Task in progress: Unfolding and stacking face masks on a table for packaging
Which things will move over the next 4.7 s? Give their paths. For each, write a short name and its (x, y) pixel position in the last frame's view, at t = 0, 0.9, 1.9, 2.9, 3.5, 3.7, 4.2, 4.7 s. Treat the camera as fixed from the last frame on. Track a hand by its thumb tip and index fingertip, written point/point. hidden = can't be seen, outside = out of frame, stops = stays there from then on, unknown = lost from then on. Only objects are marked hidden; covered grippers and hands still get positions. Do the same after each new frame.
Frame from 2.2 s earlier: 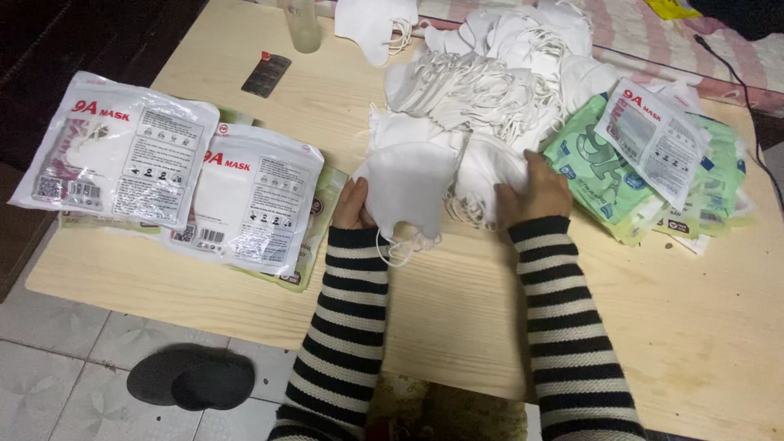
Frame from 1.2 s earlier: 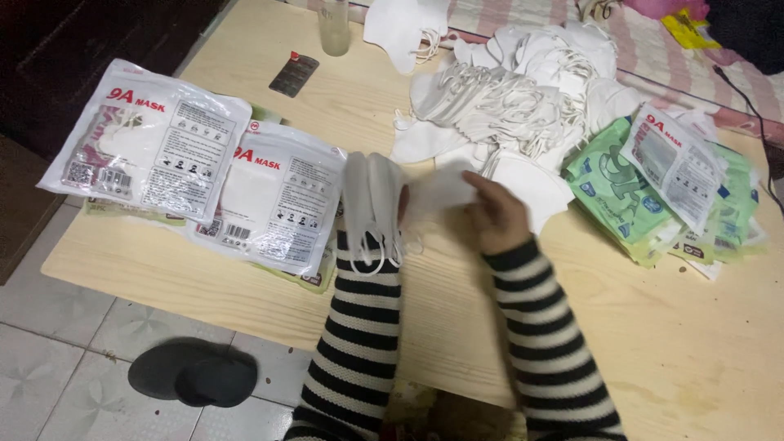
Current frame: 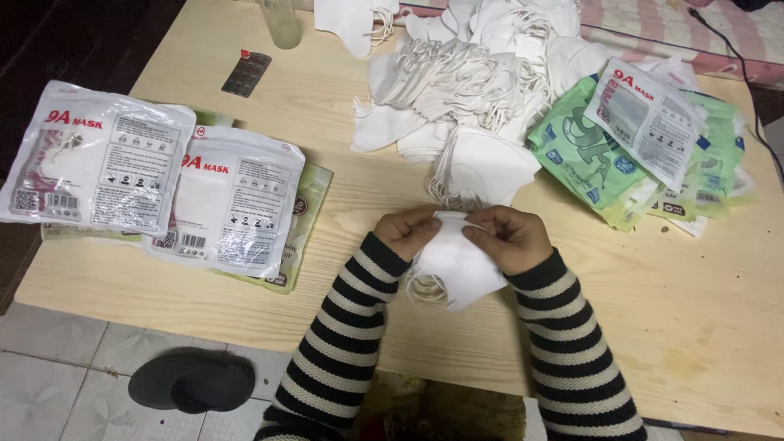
stack of white face masks: (453, 261) (446, 253) (448, 251) (451, 248) (449, 250) (446, 249) (448, 249) (451, 245)
white face mask: (492, 167) (476, 165) (455, 251) hidden hidden hidden hidden hidden
white face mask: hidden hidden (490, 167) (477, 166) (459, 248) (452, 249) (453, 246) hidden
left hand: (441, 222)/(446, 208) (433, 220)/(436, 211) (428, 209)/(432, 201) (434, 217)/(436, 206) (430, 210)/(430, 199) (426, 208)/(430, 201) (434, 217)/(435, 204) (434, 215)/(435, 203)
right hand: (463, 229)/(467, 221) (481, 182)/(500, 141) (463, 223)/(468, 218) (496, 183)/(506, 162) (471, 224)/(473, 217) (459, 218)/(462, 214) (471, 209)/(469, 208) (475, 186)/(495, 138)

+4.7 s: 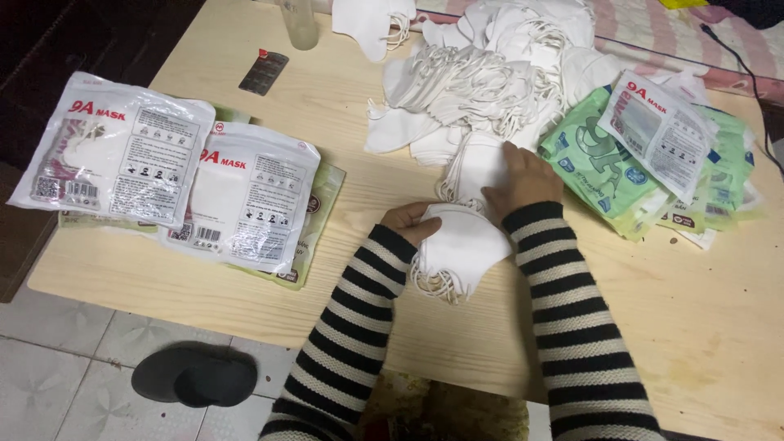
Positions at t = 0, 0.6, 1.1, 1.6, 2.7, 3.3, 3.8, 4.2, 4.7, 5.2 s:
white face mask: (485, 168) (488, 182) (471, 249) (460, 247) hidden hidden hidden hidden hidden hidden
white face mask: hidden hidden (497, 170) (497, 170) (483, 182) (462, 238) hidden hidden hidden hidden
right hand: (486, 190)/(507, 144) (519, 179)/(522, 174) (490, 221)/(490, 213) (477, 224)/(478, 219) (511, 185)/(516, 180) (479, 217)/(486, 201) (464, 231)/(478, 209) (456, 238)/(465, 222) (471, 236)/(478, 226) (460, 236)/(465, 217)

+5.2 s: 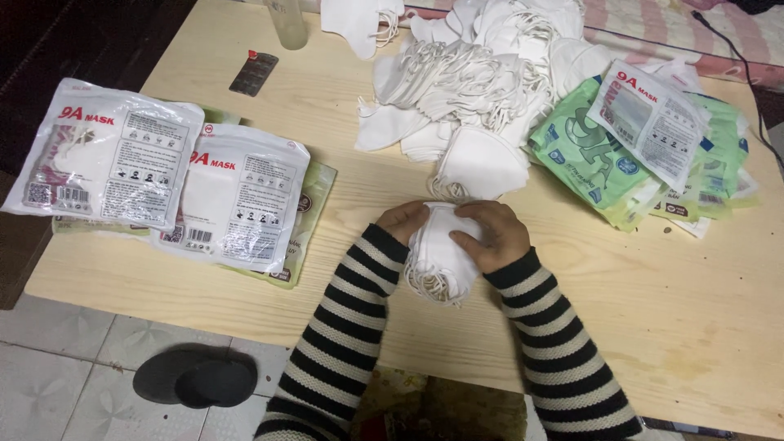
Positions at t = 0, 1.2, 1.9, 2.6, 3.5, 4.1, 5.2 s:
stack of white face masks: (441, 251) (445, 241) (441, 237) (440, 242) (438, 233) (438, 230) (439, 237)
white face mask: (484, 163) (476, 170) (444, 228) hidden hidden hidden hidden
white face mask: hidden hidden (481, 162) (476, 168) (443, 218) hidden hidden
white face mask: hidden hidden hidden hidden (481, 158) (479, 161) (451, 225)
left hand: (437, 207)/(437, 201) (422, 214)/(435, 207) (422, 203)/(425, 206) (415, 208)/(416, 206) (407, 194)/(412, 189) (406, 195)/(409, 186) (407, 198)/(409, 193)
right hand: (451, 232)/(455, 213) (507, 183)/(516, 176) (478, 216)/(480, 209) (505, 183)/(511, 180) (479, 206)/(484, 203) (493, 186)/(519, 165) (492, 214)/(494, 205)

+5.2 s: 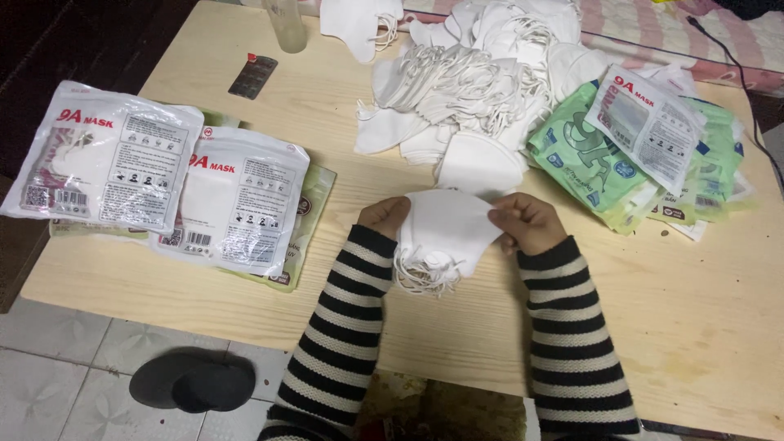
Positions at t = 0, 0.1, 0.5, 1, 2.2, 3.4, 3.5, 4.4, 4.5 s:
white face mask: (481, 162) (481, 162) (481, 162) (479, 167) (446, 223) hidden hidden hidden hidden
white face mask: hidden hidden hidden hidden (481, 163) (481, 167) (499, 162) (443, 223) hidden
right hand: (492, 217)/(493, 208) (486, 216)/(488, 209) (486, 206)/(490, 212) (495, 193)/(520, 167) (483, 212)/(489, 214) (526, 169)/(527, 172) (540, 170)/(547, 171) (481, 213)/(485, 212) (492, 199)/(494, 200)

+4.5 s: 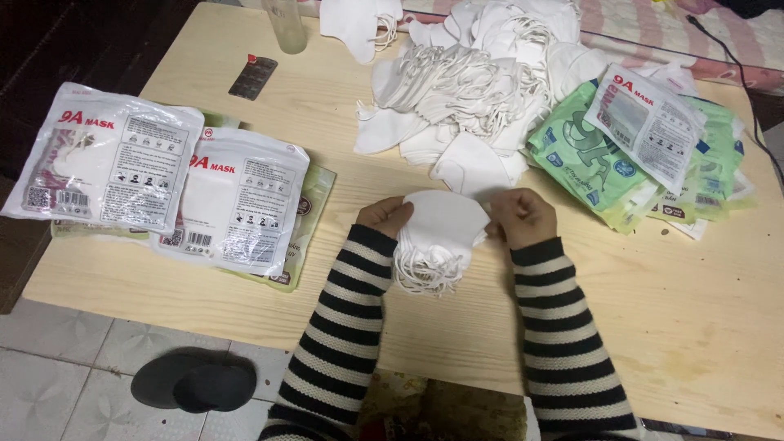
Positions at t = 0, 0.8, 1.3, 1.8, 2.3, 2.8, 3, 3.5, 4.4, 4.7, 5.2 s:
stack of white face masks: (437, 238) (437, 238) (434, 248) (430, 238) (438, 229) (471, 175) (487, 169) stops
white face mask: (472, 165) (505, 157) (447, 224) (387, 174) (377, 171) (430, 216) (435, 218) (422, 218) (434, 224) stops
white face mask: hidden hidden hidden hidden hidden (480, 169) (485, 174) (467, 220) (449, 222) (444, 222) hidden
left hand: (412, 204)/(414, 198) (412, 211)/(414, 188) (422, 196)/(417, 199) (350, 172)/(355, 171) (346, 178)/(355, 175) (398, 195)/(404, 191) (402, 200)/(409, 195) (397, 196)/(403, 190) stops
right hand: (492, 199)/(494, 200) (535, 177)/(544, 173) (485, 206)/(490, 202) (443, 221)/(468, 199) (450, 227)/(466, 194) (505, 177)/(519, 145) (519, 178)/(518, 167) (481, 208)/(478, 203) (467, 205)/(466, 204) (467, 205)/(464, 208) (495, 191)/(497, 187)

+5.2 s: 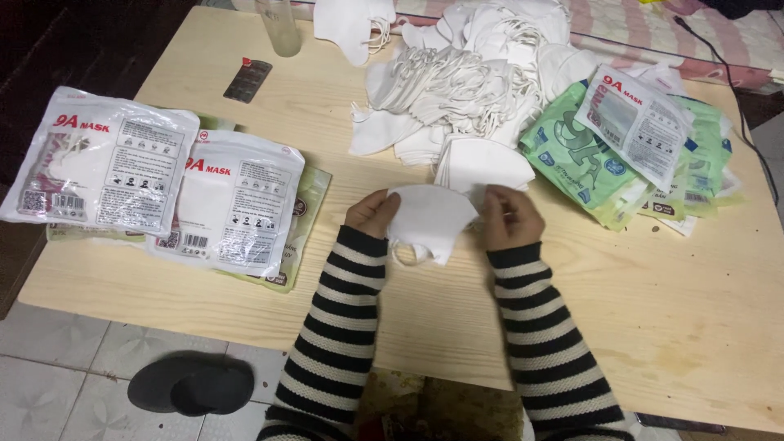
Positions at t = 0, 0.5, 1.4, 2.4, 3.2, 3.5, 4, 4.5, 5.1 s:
white face mask: (430, 220) (431, 231) (420, 232) (436, 235) (420, 239) (433, 233) (440, 234) (438, 236) (423, 239)
white face mask: (488, 164) (486, 172) (452, 216) hidden hidden hidden hidden hidden hidden
white face mask: hidden hidden (486, 165) (483, 170) (455, 214) (440, 224) hidden hidden hidden
white face mask: hidden hidden hidden hidden (483, 166) (483, 166) (483, 166) (478, 176) (470, 209)
left hand: (397, 196)/(400, 188) (403, 203)/(408, 199) (398, 200)/(404, 195) (409, 205)/(410, 200) (403, 202)/(406, 199) (400, 199)/(401, 197) (411, 206)/(415, 202) stops
right hand: (489, 192)/(491, 187) (491, 193)/(534, 161) (489, 204)/(487, 204) (498, 193)/(530, 171) (497, 207)/(503, 199) (481, 212)/(485, 209) (499, 195)/(521, 180) (512, 189)/(518, 187) (509, 204)/(516, 197)

